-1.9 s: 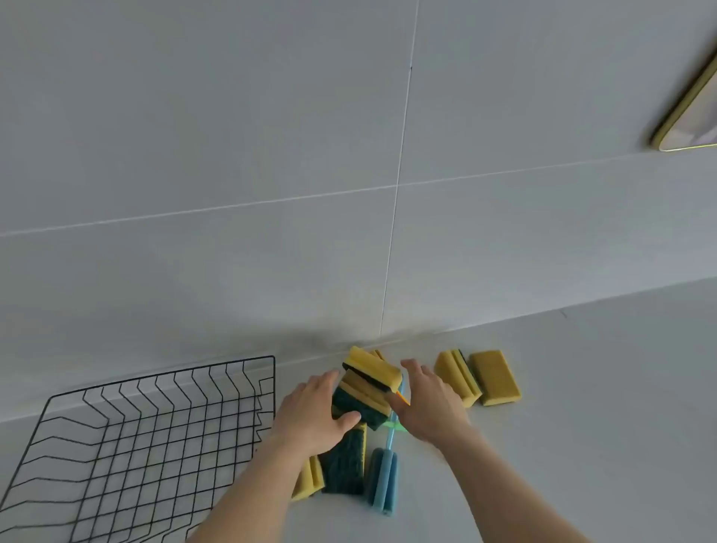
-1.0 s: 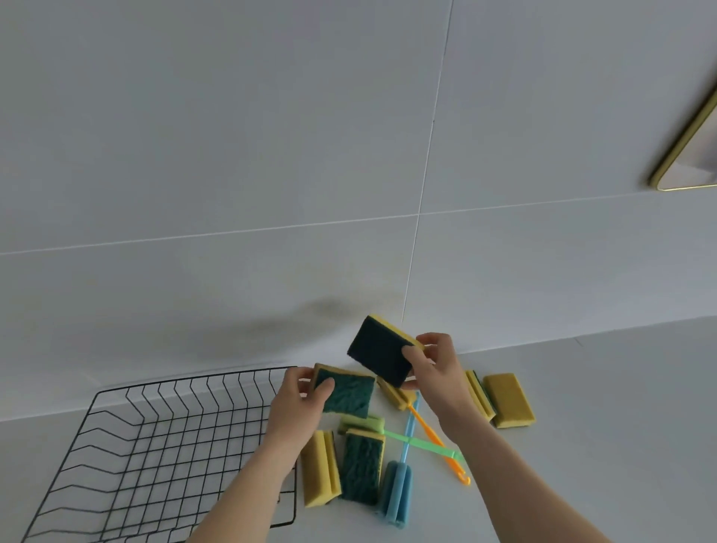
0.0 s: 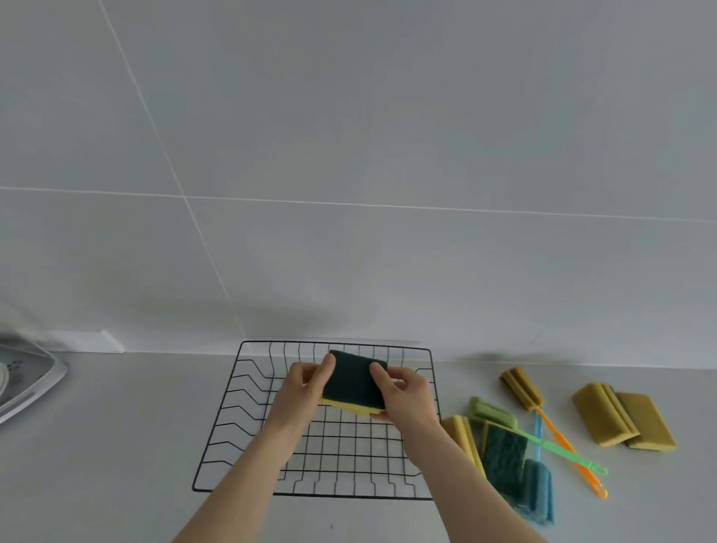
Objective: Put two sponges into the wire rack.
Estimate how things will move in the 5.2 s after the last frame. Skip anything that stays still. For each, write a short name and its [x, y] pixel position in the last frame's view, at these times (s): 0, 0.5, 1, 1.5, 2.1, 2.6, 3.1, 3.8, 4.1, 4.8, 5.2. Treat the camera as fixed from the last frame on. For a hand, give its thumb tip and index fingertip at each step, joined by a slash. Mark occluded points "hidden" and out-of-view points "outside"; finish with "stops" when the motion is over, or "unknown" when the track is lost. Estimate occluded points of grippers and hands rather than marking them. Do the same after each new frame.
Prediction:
yellow and green sponge: [354, 381] [293, 374] [298, 378] [291, 382] [292, 378] [271, 376] stops
yellow and green sponge: [348, 405] [298, 399] [302, 406] [296, 410] [295, 403] [273, 397] stops
yellow and green sponge: [503, 459] [503, 459] [503, 459] [503, 459] [503, 459] [503, 459] [501, 466] [508, 386] [480, 370] [393, 371] [347, 375]
yellow and green sponge: [463, 442] [463, 442] [463, 442] [463, 442] [463, 442] [463, 442] [467, 459] [480, 395] [459, 387] [392, 398] [347, 401]
left hand: [334, 356]/[327, 370] [276, 370]/[262, 363] [291, 380]/[275, 353] [275, 402]/[269, 356] [301, 394]/[288, 349] [479, 440]/[466, 391] [481, 486]/[479, 410] [521, 436]/[475, 366] [498, 429]/[454, 363] [383, 370]/[369, 359] [328, 370]/[317, 363]
right hand: [374, 366]/[379, 371] [303, 364]/[313, 362] [302, 367]/[315, 370] [295, 370]/[306, 371] [332, 362]/[339, 364] [504, 420]/[506, 409] [511, 455]/[506, 425] [530, 384]/[527, 400] [502, 367]/[495, 380] [413, 365]/[422, 368] [358, 372]/[370, 368]

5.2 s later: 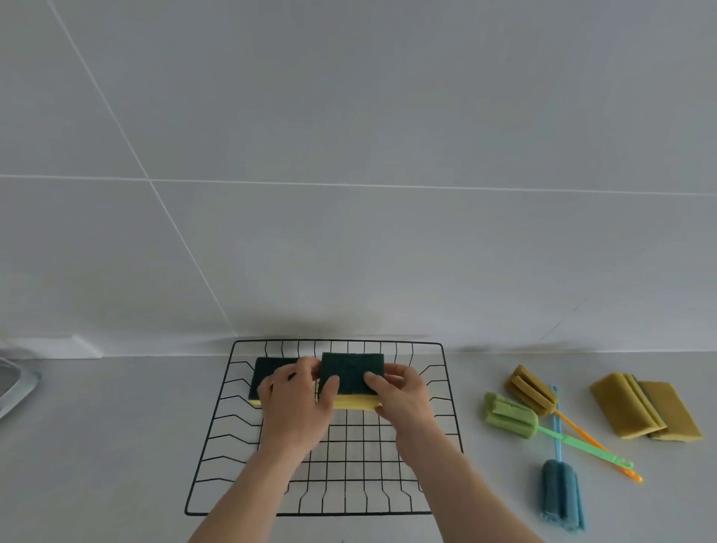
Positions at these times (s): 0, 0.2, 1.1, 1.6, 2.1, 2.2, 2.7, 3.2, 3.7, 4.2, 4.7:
yellow and green sponge: [352, 375] [350, 375] [348, 375] [341, 379] [342, 377] [344, 375] [325, 373] stops
yellow and green sponge: [353, 403] [350, 401] [351, 405] [343, 406] [346, 405] [347, 403] [335, 398] stops
yellow and green sponge: [671, 411] [671, 411] [671, 411] [671, 411] [671, 411] [671, 411] [671, 411] [671, 411] [667, 411] [662, 375] [558, 354]
yellow and green sponge: [627, 405] [627, 405] [627, 405] [627, 405] [627, 405] [627, 405] [627, 405] [627, 405] [618, 397] [592, 381] [518, 376]
left hand: [332, 375]/[320, 366] [332, 379]/[318, 362] [339, 398]/[331, 352] [328, 399]/[321, 363] [339, 402]/[329, 357] [351, 396]/[340, 356] [499, 403]/[491, 373] [656, 421]/[636, 386] [672, 421]/[651, 397] [637, 396]/[588, 344] [555, 345]/[512, 343]
right hand: [365, 375]/[379, 369] [362, 374]/[374, 366] [366, 367]/[373, 366] [354, 369]/[364, 366] [374, 365]/[378, 364] [388, 365]/[390, 365] [535, 393]/[533, 395] [713, 427]/[714, 430] [671, 422]/[684, 430] [645, 399]/[672, 377] [574, 398]/[572, 374]

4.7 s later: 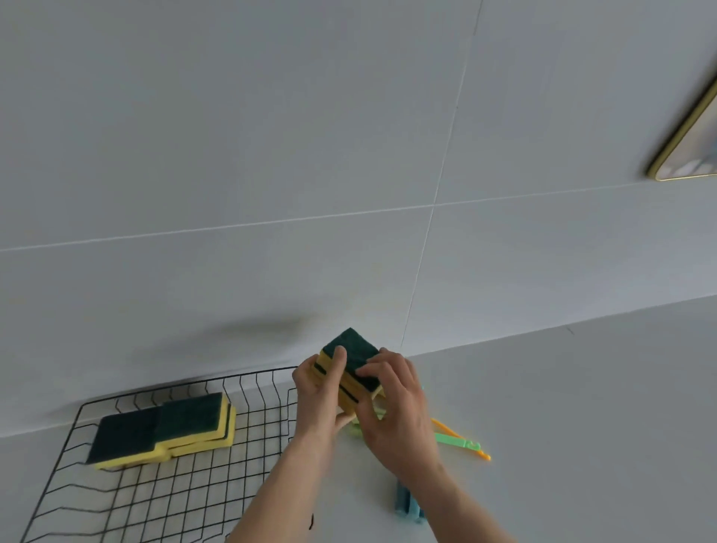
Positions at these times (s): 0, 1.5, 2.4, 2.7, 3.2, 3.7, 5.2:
yellow and green sponge: [124, 437] [124, 437] [124, 437] [124, 437] [124, 437] [124, 437] [144, 430]
yellow and green sponge: [190, 419] [190, 419] [190, 419] [190, 419] [205, 418] [203, 420] [192, 416]
yellow and green sponge: [206, 441] hidden hidden hidden [222, 440] [222, 440] [187, 445]
yellow and green sponge: [353, 358] [242, 400] [250, 403] [248, 402] [250, 404] [247, 404] [255, 399]
yellow and green sponge: [339, 385] [247, 425] [245, 427] [245, 427] [245, 429] [243, 428] [258, 424]
left hand: [348, 351]/[330, 355] [233, 418]/[215, 398] [226, 442]/[220, 418] [216, 450]/[221, 392] [218, 443]/[210, 390] [207, 446]/[209, 390] [113, 477]/[121, 432]
right hand: [368, 396]/[361, 375] [261, 394]/[275, 378] [247, 406]/[268, 376] [240, 438]/[256, 390] [267, 443]/[261, 400] [279, 423]/[256, 391] [220, 444]/[199, 423]

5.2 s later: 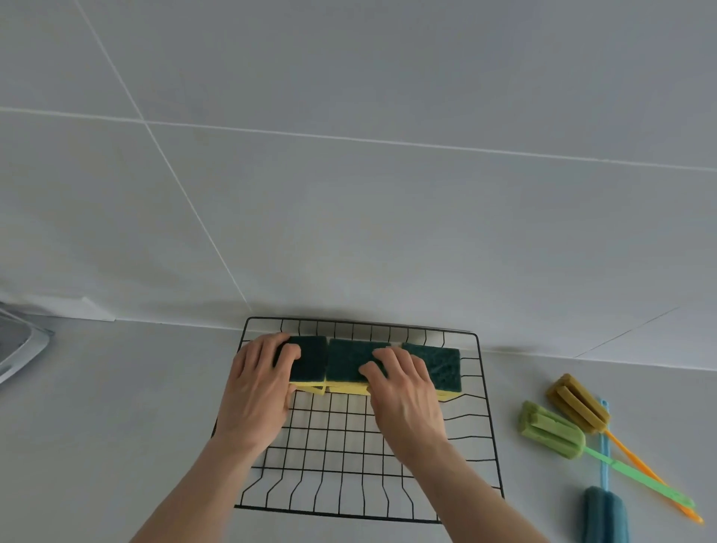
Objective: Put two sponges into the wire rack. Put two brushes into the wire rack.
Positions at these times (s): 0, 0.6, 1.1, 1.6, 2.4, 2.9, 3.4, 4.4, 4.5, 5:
orange-handled sponge brush: [611, 436] [611, 436] [611, 436] [618, 434] [619, 432] [452, 417] [346, 420] [340, 430] [339, 430] [334, 426]
green sponge brush: [597, 455] [597, 455] [597, 455] [595, 455] [603, 445] [438, 443] [334, 450] [329, 459] stops
left hand: [281, 402]/[293, 361] [337, 397]/[327, 346] [535, 427]/[533, 388] [557, 449]/[627, 408] [559, 445]/[613, 398] [406, 471]/[436, 389] [305, 488]/[322, 398] [305, 439]/[311, 412] [300, 434]/[309, 411] [278, 441]/[287, 428]
right hand: [387, 404]/[369, 375] [400, 393]/[397, 369] [604, 461]/[610, 441] [628, 473]/[629, 440] [654, 470]/[638, 445] [488, 456]/[477, 421] [377, 452]/[369, 412] [378, 445]/[366, 420] stops

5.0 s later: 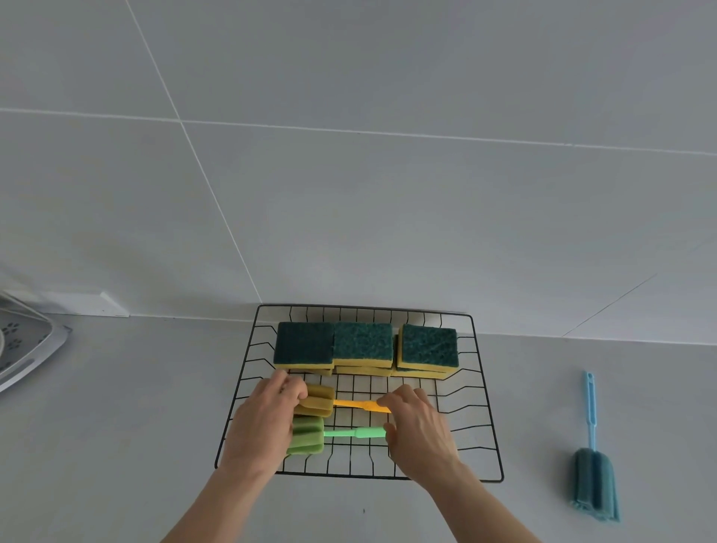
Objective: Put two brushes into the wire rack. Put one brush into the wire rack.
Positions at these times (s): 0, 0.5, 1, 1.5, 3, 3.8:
blue sponge brush: [594, 450] [594, 450] [594, 450] [600, 454] [374, 416] [385, 415]
left hand: [292, 417]/[300, 403] [306, 408]/[308, 396] [507, 412]/[499, 406] [621, 474]/[576, 425] [297, 412]/[306, 398] [327, 436]/[333, 420]
right hand: [385, 419]/[376, 394] [393, 406]/[389, 396] [562, 398]/[570, 411] [608, 448]/[608, 449] [399, 426]/[381, 401] [405, 429]/[396, 400]

